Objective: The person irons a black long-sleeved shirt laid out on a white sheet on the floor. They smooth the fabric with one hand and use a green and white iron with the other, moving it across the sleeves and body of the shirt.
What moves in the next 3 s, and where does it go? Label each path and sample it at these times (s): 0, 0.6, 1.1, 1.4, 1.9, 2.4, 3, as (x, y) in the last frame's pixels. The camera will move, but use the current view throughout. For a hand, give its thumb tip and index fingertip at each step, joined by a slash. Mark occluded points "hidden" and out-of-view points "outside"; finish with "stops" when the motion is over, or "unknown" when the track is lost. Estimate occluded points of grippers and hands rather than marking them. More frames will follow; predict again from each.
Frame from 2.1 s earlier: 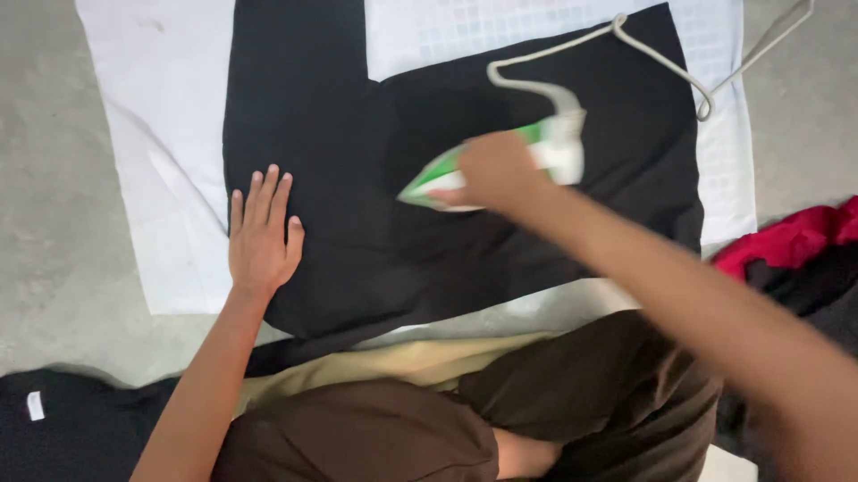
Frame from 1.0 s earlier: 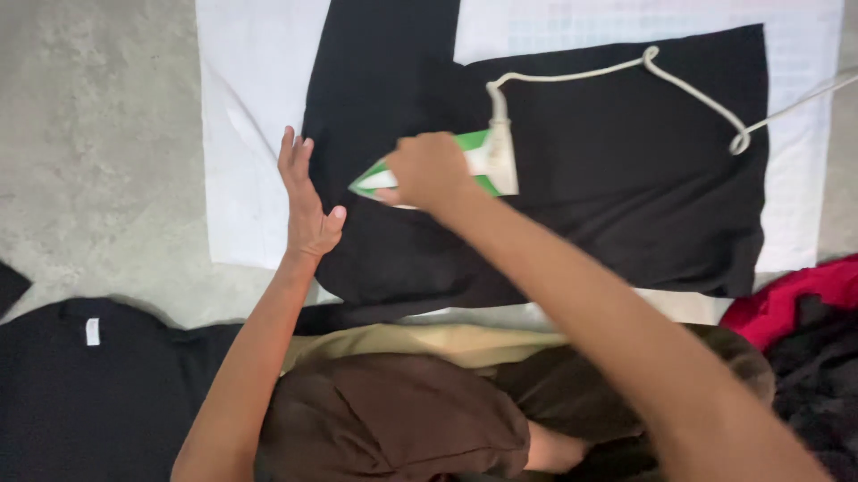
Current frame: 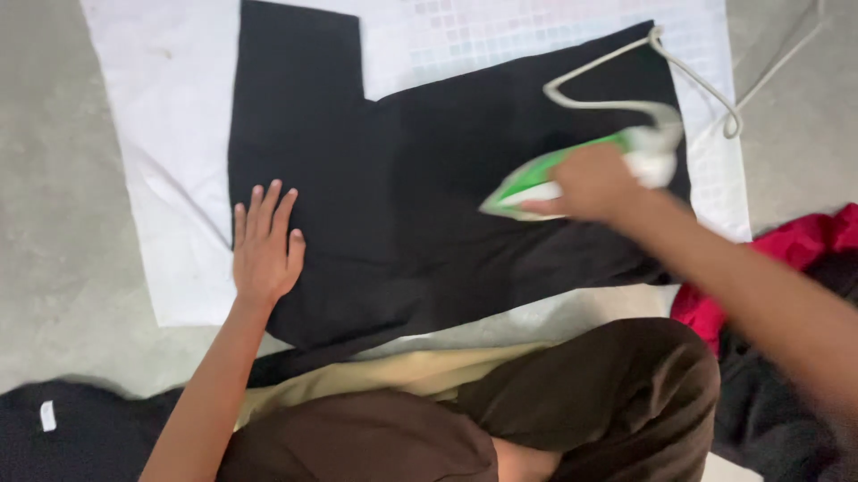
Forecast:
green and white iron: (583, 177) (429, 157) (429, 143) (638, 100) (402, 168) (631, 107) (361, 165)
left hand: (295, 233)/(289, 192) (308, 229)/(251, 192) (319, 238)/(247, 188) (323, 238)/(290, 190) (325, 232)/(272, 179) (318, 234)/(268, 184) (327, 229)/(249, 179)
right hand: (526, 205)/(576, 190) (374, 178)/(406, 158) (373, 168)/(401, 141) (592, 102)/(644, 94) (343, 198)/(372, 181) (587, 94)/(645, 92) (300, 198)/(323, 177)

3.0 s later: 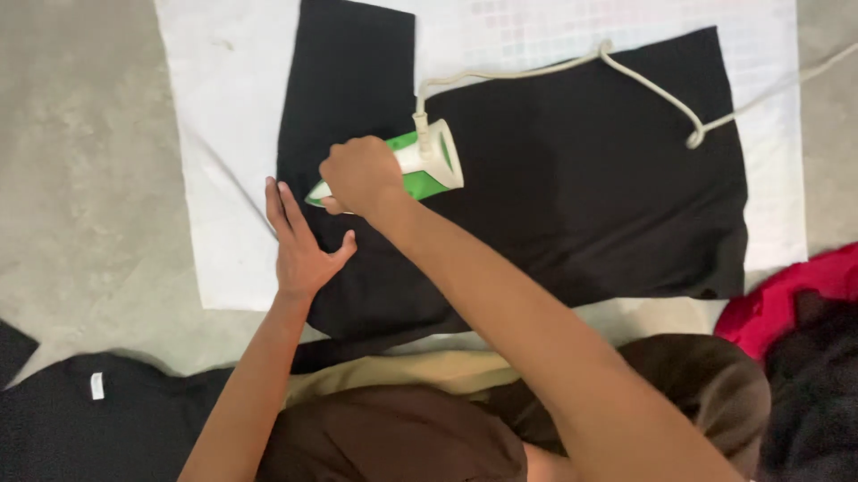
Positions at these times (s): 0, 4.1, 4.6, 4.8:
black shirt folded lengthwise: (507, 198) (492, 203) stops
left hand: (354, 233)/(282, 183) (273, 204)/(266, 201) (271, 189)/(254, 194) (291, 186)/(268, 191)

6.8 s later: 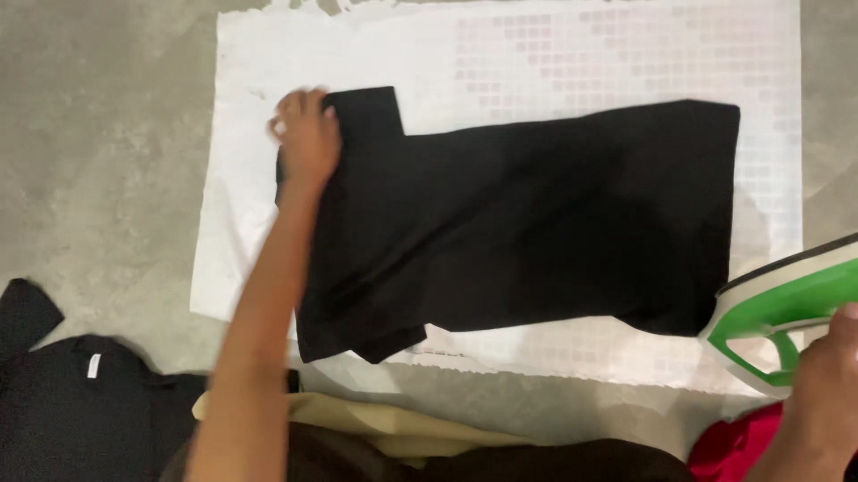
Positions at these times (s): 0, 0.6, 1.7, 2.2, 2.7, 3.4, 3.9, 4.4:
green and white iron: (791, 315) (785, 328) (746, 278) (713, 280) (598, 281) (611, 290) stops
black shirt folded lengthwise: (509, 225) (460, 209) (468, 182) (486, 184) (468, 165) (471, 164) (455, 165) (462, 144)
left hand: (331, 116)/(324, 94) (251, 77)/(245, 85) (577, 121)/(577, 90) (306, 195)/(287, 181) (277, 205)/(261, 184) (287, 199)/(272, 189) (261, 167)/(260, 159) (294, 145)/(258, 112)
right hand: (856, 316)/(819, 308) (840, 319)/(823, 296) (788, 275)/(780, 298) (757, 262)/(750, 259) (619, 269)/(633, 280) (635, 280)/(648, 270) (643, 290)/(657, 289) (634, 288)/(654, 293)

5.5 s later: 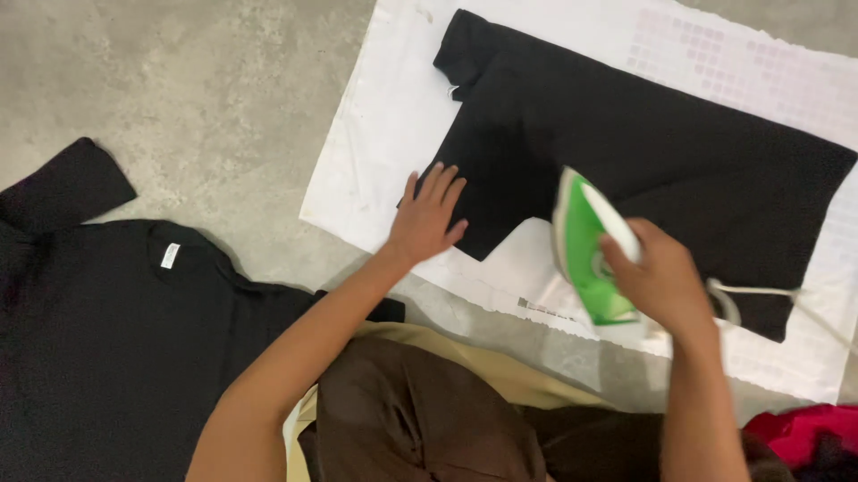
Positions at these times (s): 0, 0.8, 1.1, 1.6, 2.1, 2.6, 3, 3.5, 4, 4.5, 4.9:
green and white iron: (601, 252) (497, 166) (500, 179) (497, 175) (486, 192) (483, 215) (480, 217) (496, 230) (489, 184) (495, 166) (489, 160)
left hand: (464, 221)/(459, 177) (473, 239)/(441, 171) (475, 238)/(439, 169) (473, 242)/(435, 170) (410, 191)/(404, 150) (396, 177)/(406, 148) (399, 174)/(406, 146) (414, 188)/(399, 140) (425, 218)/(436, 205) (424, 218)/(433, 205) (419, 216)/(428, 204)
right hand: (610, 246)/(610, 242) (482, 127)/(485, 112) (489, 143)/(494, 128) (483, 138)/(490, 123) (459, 173)/(461, 156) (456, 214)/(449, 199) (448, 221)/(438, 205) (470, 219)/(465, 197) (473, 153)/(477, 138) (484, 126)/(489, 114) (472, 124)/(476, 110)

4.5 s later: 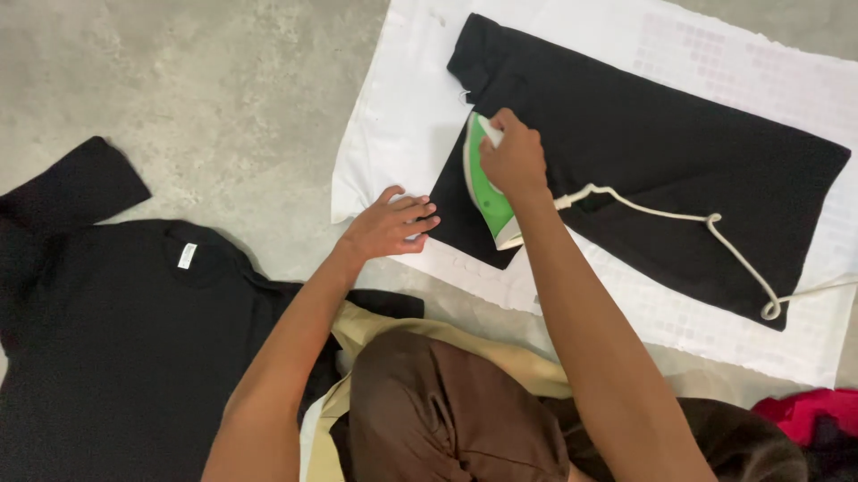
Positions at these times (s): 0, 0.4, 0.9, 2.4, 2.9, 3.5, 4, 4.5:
green and white iron: (499, 181) (492, 175) (649, 270) (777, 273) (601, 213) (728, 269) (647, 252) (678, 239)
black shirt folded lengthwise: (641, 163) (641, 163) (628, 166) (630, 188) (605, 161) stops
left hand: (427, 233)/(436, 220) (423, 231)/(432, 219) (416, 267)/(410, 256) (610, 250)/(632, 236) (505, 250)/(475, 165) (491, 261)/(458, 171) stops
right hand: (487, 141)/(491, 129) (475, 139)/(478, 125) (645, 259)/(647, 229) (764, 271)/(775, 249) (558, 191)/(576, 202) (705, 253)/(726, 271) (623, 230)/(620, 250) (662, 222)/(659, 233)

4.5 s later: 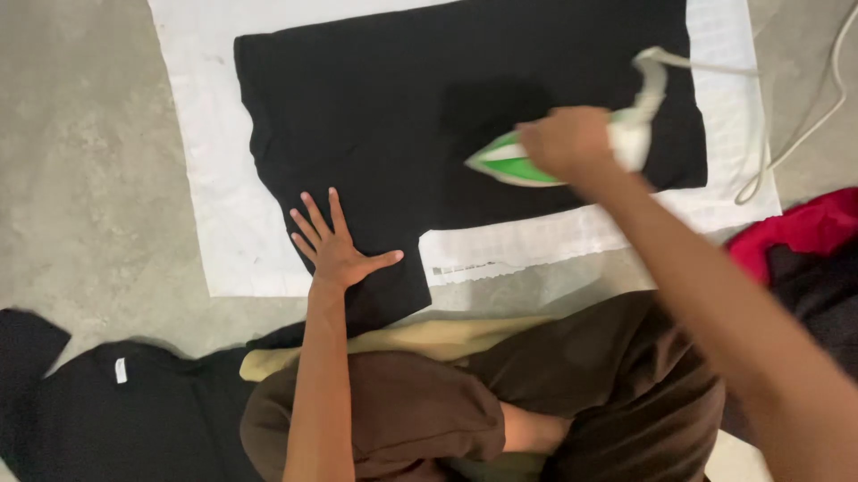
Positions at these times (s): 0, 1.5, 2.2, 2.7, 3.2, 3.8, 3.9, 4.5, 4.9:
green and white iron: (563, 151) (636, 111) (415, 138) (449, 168) (441, 168) (344, 166) (346, 163) (488, 113) (444, 120)
left hand: (402, 259)/(331, 191) (386, 246)/(326, 193) (342, 240)/(286, 163) (341, 236)/(284, 159) (327, 225)/(266, 161) (310, 242)/(255, 147) (309, 244)/(250, 147) (306, 247)/(249, 156) (299, 222)/(250, 138)
right hand: (537, 143)/(545, 153) (634, 76)/(668, 100) (356, 133)/(420, 116) (405, 189)/(458, 169) (391, 184)/(447, 166) (305, 182)/(341, 156) (313, 195)/(349, 161) (440, 120)/(497, 105) (400, 135)/(450, 113)

